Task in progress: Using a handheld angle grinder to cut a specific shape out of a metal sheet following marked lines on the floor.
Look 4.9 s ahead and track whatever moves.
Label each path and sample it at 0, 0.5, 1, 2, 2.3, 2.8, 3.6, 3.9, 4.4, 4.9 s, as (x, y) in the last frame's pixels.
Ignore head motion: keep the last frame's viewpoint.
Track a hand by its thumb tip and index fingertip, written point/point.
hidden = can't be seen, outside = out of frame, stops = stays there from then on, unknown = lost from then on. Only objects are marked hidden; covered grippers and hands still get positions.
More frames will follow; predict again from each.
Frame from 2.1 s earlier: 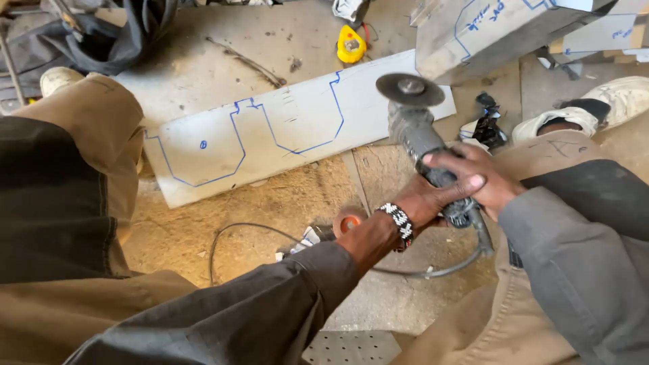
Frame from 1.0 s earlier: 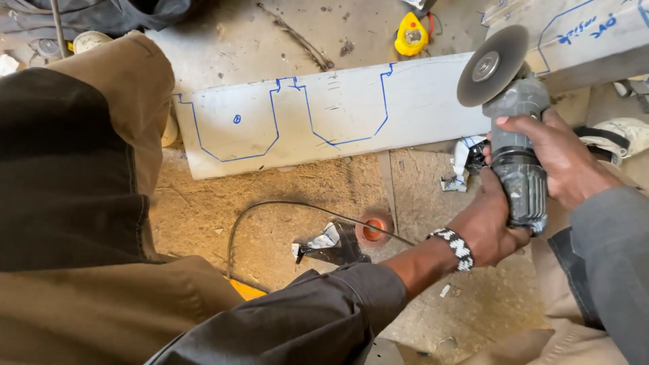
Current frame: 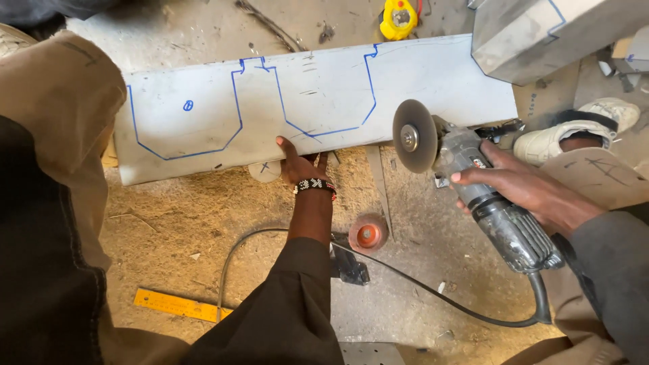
gray corded angle grinder: (481, 189) (469, 196) (485, 177) (450, 174) (451, 174) (447, 171) (445, 173) (446, 172) (444, 168) (445, 164)
flat metal sheet with blue outlines: (314, 105) (315, 112) (319, 116) (310, 127) stops
left hand: (278, 137)/(290, 146) (279, 147)/(298, 154) (290, 142)/(299, 157) (286, 156)/(299, 177) (285, 155)/(302, 172) (285, 155)/(304, 172) (284, 156)/(304, 171) (286, 157)/(308, 168) (286, 160)/(302, 172) (291, 163)/(307, 176)
right hand: (454, 178)/(485, 143) (445, 184)/(471, 151) (462, 166)/(475, 138) (425, 158)/(459, 131) (426, 159)/(456, 134) (422, 155)/(456, 128) (419, 155)/(455, 129) (421, 155)/(458, 133) (417, 149)/(444, 132) (416, 147)/(440, 133)

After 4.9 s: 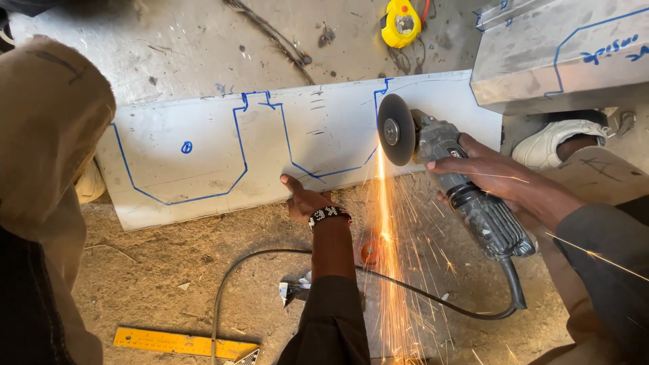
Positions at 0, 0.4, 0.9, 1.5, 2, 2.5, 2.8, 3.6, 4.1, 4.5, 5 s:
right hand: (427, 167)/(446, 148) (427, 165)/(446, 147) (431, 167)/(445, 143) (428, 168)/(462, 138) (435, 157)/(463, 138) (427, 158)/(449, 146) (431, 168)/(464, 143) (427, 170)/(463, 146) (432, 170)/(461, 148) (427, 169)/(458, 147) (429, 165)/(455, 145)

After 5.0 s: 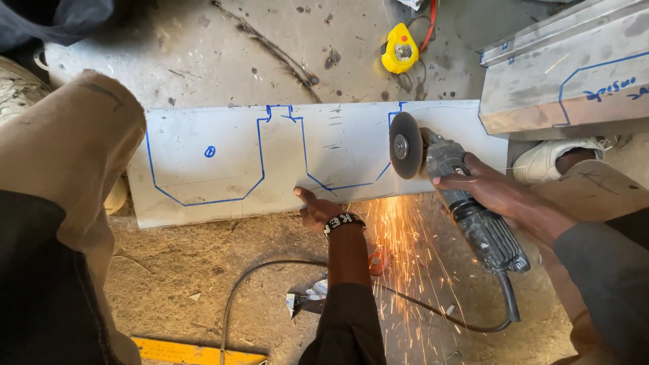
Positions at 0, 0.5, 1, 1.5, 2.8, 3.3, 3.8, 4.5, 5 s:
gray corded angle grinder: (457, 199) (457, 189) (458, 187) (455, 190) (454, 182) (466, 186) (475, 191) (478, 199) (455, 194)
flat metal sheet with blue outlines: (323, 158) (324, 156) (325, 159) (325, 158) (326, 157) (324, 155) (336, 145) (344, 137) (341, 139)
left hand: (301, 184)/(314, 194) (301, 188)/(317, 197) (303, 186)/(319, 199) (302, 187)/(319, 199) (302, 190)/(320, 199) (294, 188)/(307, 202) (306, 178)/(317, 189) (325, 168)/(337, 183) (264, 172)/(265, 199)
right hand: (433, 179)/(457, 159) (438, 166)/(464, 152) (432, 166)/(461, 149) (441, 167)/(471, 150) (441, 158)/(460, 147) (441, 165)/(477, 140) (449, 170)/(484, 141) (454, 176)/(477, 151) (429, 174)/(460, 143)

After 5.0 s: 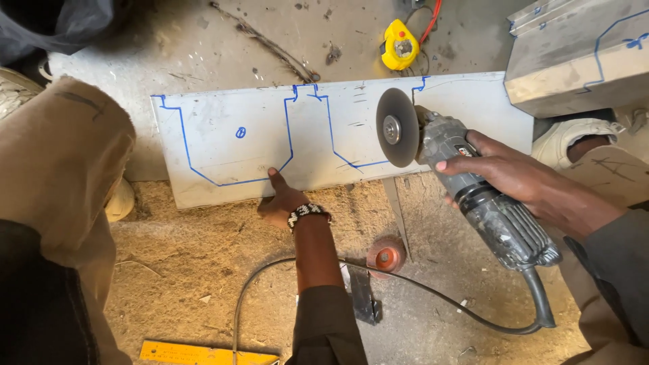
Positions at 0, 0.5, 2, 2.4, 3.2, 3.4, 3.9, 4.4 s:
gray corded angle grinder: (467, 185) (499, 169) (439, 185) (433, 185) (436, 182) (436, 182) stops
flat metal sheet with blue outlines: (348, 134) (355, 98) (367, 125) stops
left hand: (271, 170)/(273, 196) (265, 137)/(275, 143) (301, 183)/(315, 195) (301, 183)/(313, 195) (305, 183)/(317, 194) (310, 182)/(317, 194) stops
right hand: (439, 164)/(470, 132) (472, 146)/(499, 108) (412, 178)/(432, 131) (406, 177)/(431, 134) (408, 172)/(430, 127) (407, 172)/(421, 133) (409, 178)/(433, 137) (408, 178)/(430, 136)

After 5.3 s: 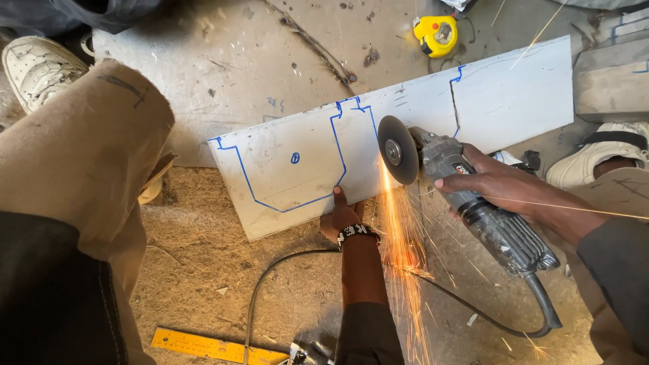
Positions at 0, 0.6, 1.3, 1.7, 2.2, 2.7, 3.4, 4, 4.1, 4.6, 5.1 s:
gray corded angle grinder: (464, 193) (460, 188) (459, 192) (459, 190) (455, 180) (451, 171) (447, 162) (443, 155) (444, 159) (467, 178) (468, 194)
left hand: (337, 186)/(341, 198) (337, 187)/(341, 201) (330, 189)/(328, 211) (327, 185)/(332, 207) (330, 188)/(336, 200) (326, 188)/(336, 201) (329, 190)/(332, 208) (331, 188)/(330, 205) (337, 190)/(335, 203) (335, 190)/(338, 203) (340, 187)/(327, 206)
right hand: (438, 182)/(468, 146) (433, 178)/(462, 140) (434, 184)/(455, 149) (433, 178)/(459, 144) (430, 173)/(462, 140) (428, 163)/(445, 131) (435, 154)/(449, 125) (422, 146)/(438, 111) (422, 150)/(451, 114) (443, 164)/(479, 127) (443, 181)/(471, 143)

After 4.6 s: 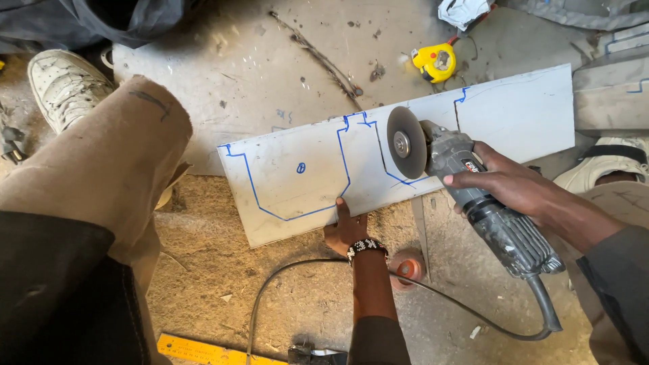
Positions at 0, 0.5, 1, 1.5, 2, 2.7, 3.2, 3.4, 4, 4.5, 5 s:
gray corded angle grinder: (469, 191) (470, 206) (467, 200) (462, 197) (459, 188) (454, 186) (453, 185) (451, 182) (450, 185) (462, 194) (463, 203)
right hand: (446, 176)/(480, 141) (446, 193)/(473, 156) (441, 189)/(472, 153) (436, 186)/(466, 153) (437, 175)/(464, 142) (430, 173)/(462, 135) (428, 173)/(464, 137) (430, 172)/(466, 137) (428, 175)/(465, 141) (437, 181)/(470, 146) (438, 188)/(469, 151)

